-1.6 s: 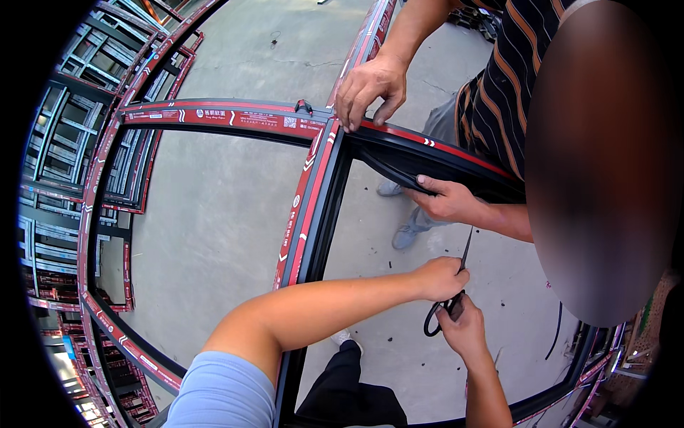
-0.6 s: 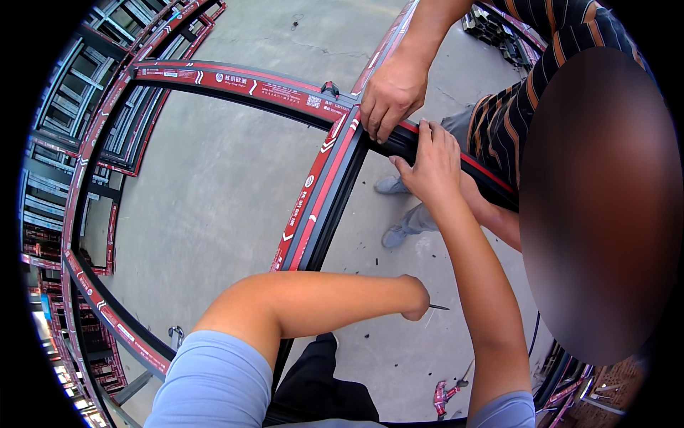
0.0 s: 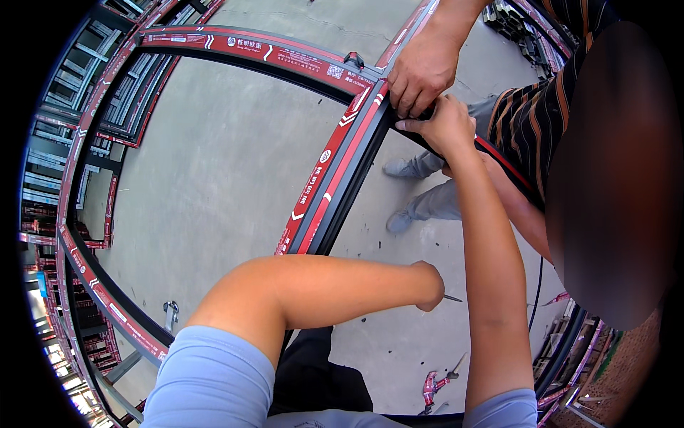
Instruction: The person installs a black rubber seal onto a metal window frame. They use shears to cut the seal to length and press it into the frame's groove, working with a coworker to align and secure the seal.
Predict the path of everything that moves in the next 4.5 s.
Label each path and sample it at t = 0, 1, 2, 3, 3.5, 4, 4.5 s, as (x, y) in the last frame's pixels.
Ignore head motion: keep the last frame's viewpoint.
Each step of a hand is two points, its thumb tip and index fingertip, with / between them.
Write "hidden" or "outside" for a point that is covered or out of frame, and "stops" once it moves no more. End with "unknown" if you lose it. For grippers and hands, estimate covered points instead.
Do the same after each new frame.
black rubber seal strip: (411, 131) (408, 126) (405, 118) stops
right hand: (400, 128)/(426, 107) (396, 122)/(427, 97) (399, 119)/(425, 98) (403, 125)/(424, 95) (401, 120)/(423, 97) (408, 128)/(428, 93) (406, 126)/(426, 99)

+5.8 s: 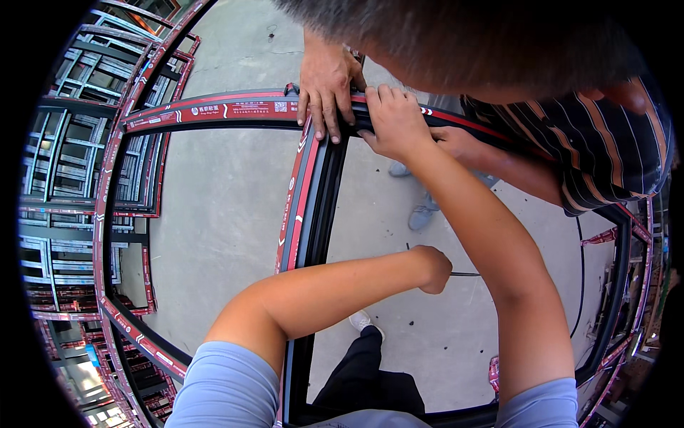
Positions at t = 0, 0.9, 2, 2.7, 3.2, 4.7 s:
black metal shears: (453, 274) hidden hidden (447, 304) (454, 312) (450, 314)
left hand: (424, 281)/(422, 281) (425, 281)/(433, 280) (427, 285)/(444, 286) (413, 307)/(415, 306) (422, 311)/(435, 309) (418, 311)/(431, 311)
right hand: (364, 130)/(372, 90) (355, 129)/(367, 89) (356, 127)/(365, 87) (362, 145)/(362, 145) (342, 139)/(343, 151) (341, 150)/(341, 160)

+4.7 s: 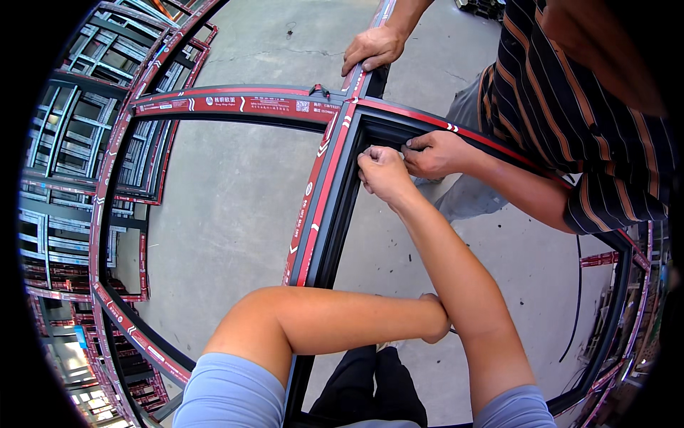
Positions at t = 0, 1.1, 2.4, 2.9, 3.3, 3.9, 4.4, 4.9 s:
black metal shears: (451, 331) (460, 315) (459, 316) (462, 316) (462, 314) (458, 314) (454, 317) (440, 324)
black rubber seal strip: (385, 137) (394, 133) (376, 134) (376, 133) stops
left hand: (420, 325)/(432, 326) (424, 318)/(427, 317) (424, 320)/(427, 318) (427, 319)/(428, 318) (426, 319)/(428, 317) (425, 319)/(425, 318) (423, 320)/(421, 319) (410, 327)/(412, 326)
right hand: (357, 156)/(357, 167) (397, 138)/(419, 105) (375, 134)/(374, 89) (376, 136)/(370, 91) (373, 133)/(369, 91) (374, 135)/(377, 96) (374, 135)/(383, 99) (365, 134)/(374, 92)

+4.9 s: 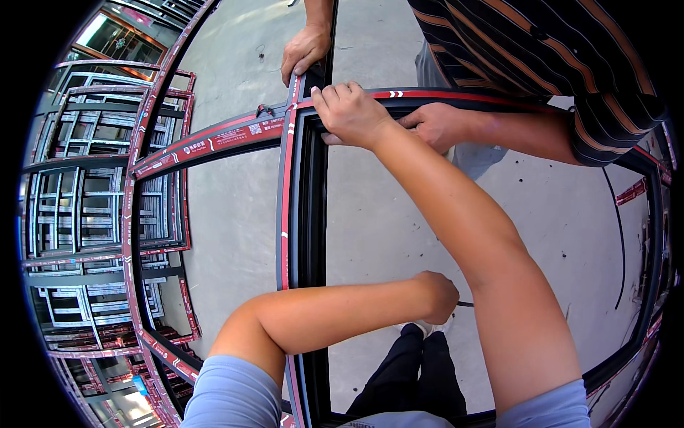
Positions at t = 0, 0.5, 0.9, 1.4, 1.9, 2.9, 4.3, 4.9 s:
black metal shears: (461, 304) (456, 299) (459, 295) (460, 311) (467, 305) (467, 300) (446, 291) (448, 296)
black rubber seal strip: (333, 131) (333, 128) (339, 124) (378, 121) (381, 122) (393, 120) stops
left hand: (428, 313)/(432, 310) (426, 306)/(429, 303) (427, 304)/(430, 301) (426, 317)/(430, 314) (432, 311)/(436, 309) (436, 310)/(437, 305) (420, 298)/(416, 297) (422, 304)/(419, 300)
right hand: (330, 132)/(319, 90) (332, 133)/(322, 93) (339, 128)/(329, 92) (398, 136)/(388, 113) (407, 132)/(402, 112) (461, 125)/(476, 89) (475, 125)/(494, 85) (474, 126)/(495, 85)

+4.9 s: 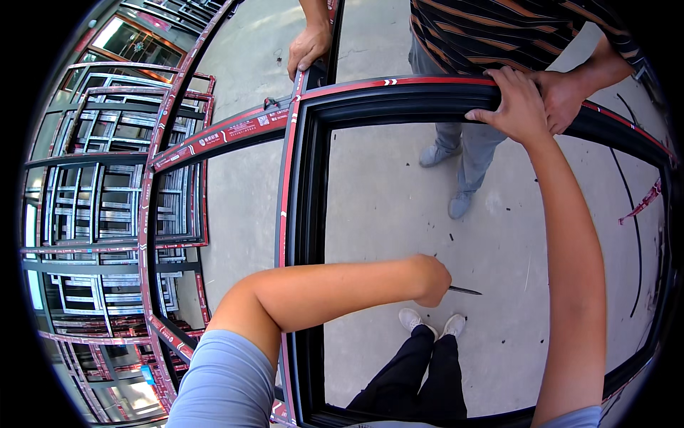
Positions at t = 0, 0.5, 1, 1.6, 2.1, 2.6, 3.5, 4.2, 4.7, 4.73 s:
black metal shears: (452, 288) (451, 290) (449, 304) (453, 298) (459, 293) (491, 286) (455, 213) (447, 239) (484, 201) (485, 193)
black rubber seal strip: (392, 109) (391, 109) (387, 109) (397, 113) (407, 112) (437, 109) (431, 101) stops
left hand: (424, 295)/(422, 292) (422, 295)/(422, 291) (417, 311)/(419, 306) (423, 313)/(425, 307) (428, 304)/(434, 299) (445, 297)/(453, 294) (460, 222)/(442, 225) (383, 170)/(406, 185) (375, 129)/(406, 141) (379, 125)/(405, 136)
right hand: (473, 113)/(491, 72) (471, 113)/(490, 71) (460, 111)/(453, 120) (463, 106)/(455, 114) (463, 106)/(459, 109) (489, 109)/(484, 115) (553, 326)/(554, 321) (568, 393)/(569, 392) (561, 390)/(563, 387) (560, 390)/(562, 387)

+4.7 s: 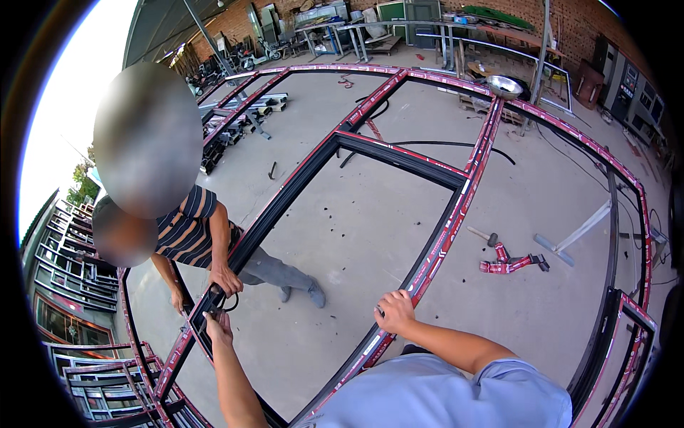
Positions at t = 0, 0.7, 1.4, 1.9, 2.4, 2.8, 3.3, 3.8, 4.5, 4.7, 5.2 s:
black metal shears: (219, 306) (234, 205) (234, 205) hidden hidden hidden hidden hidden hidden hidden hidden
large red-taped metal window frame: (284, 196) (282, 200) (284, 195) (273, 210) (236, 382) (256, 392) (282, 399) (308, 414) outside (319, 426) (285, 394)
black rubber seal strip: (240, 256) (240, 263) (243, 251) (235, 261) (217, 288) (214, 301) hidden hidden hidden hidden hidden
left hand: (203, 311)/(214, 307) (326, 389)/(325, 390) (328, 393)/(329, 395) (330, 390)/(330, 393) (333, 382)/(330, 387) (341, 380)/(335, 386) (339, 414)/(320, 399) (326, 412)/(320, 403) (322, 410)/(319, 402) (322, 409)/(318, 401) (339, 413)/(321, 401)
right hand: (377, 310)/(382, 306) (404, 288)/(411, 284) (410, 287)/(416, 282) (414, 285)/(418, 281) (417, 274)/(416, 272) (401, 296)/(400, 293) (381, 326)/(381, 323) (385, 326)/(388, 321) (390, 322)/(394, 314) (390, 322)/(393, 315) (383, 325)/(383, 323)

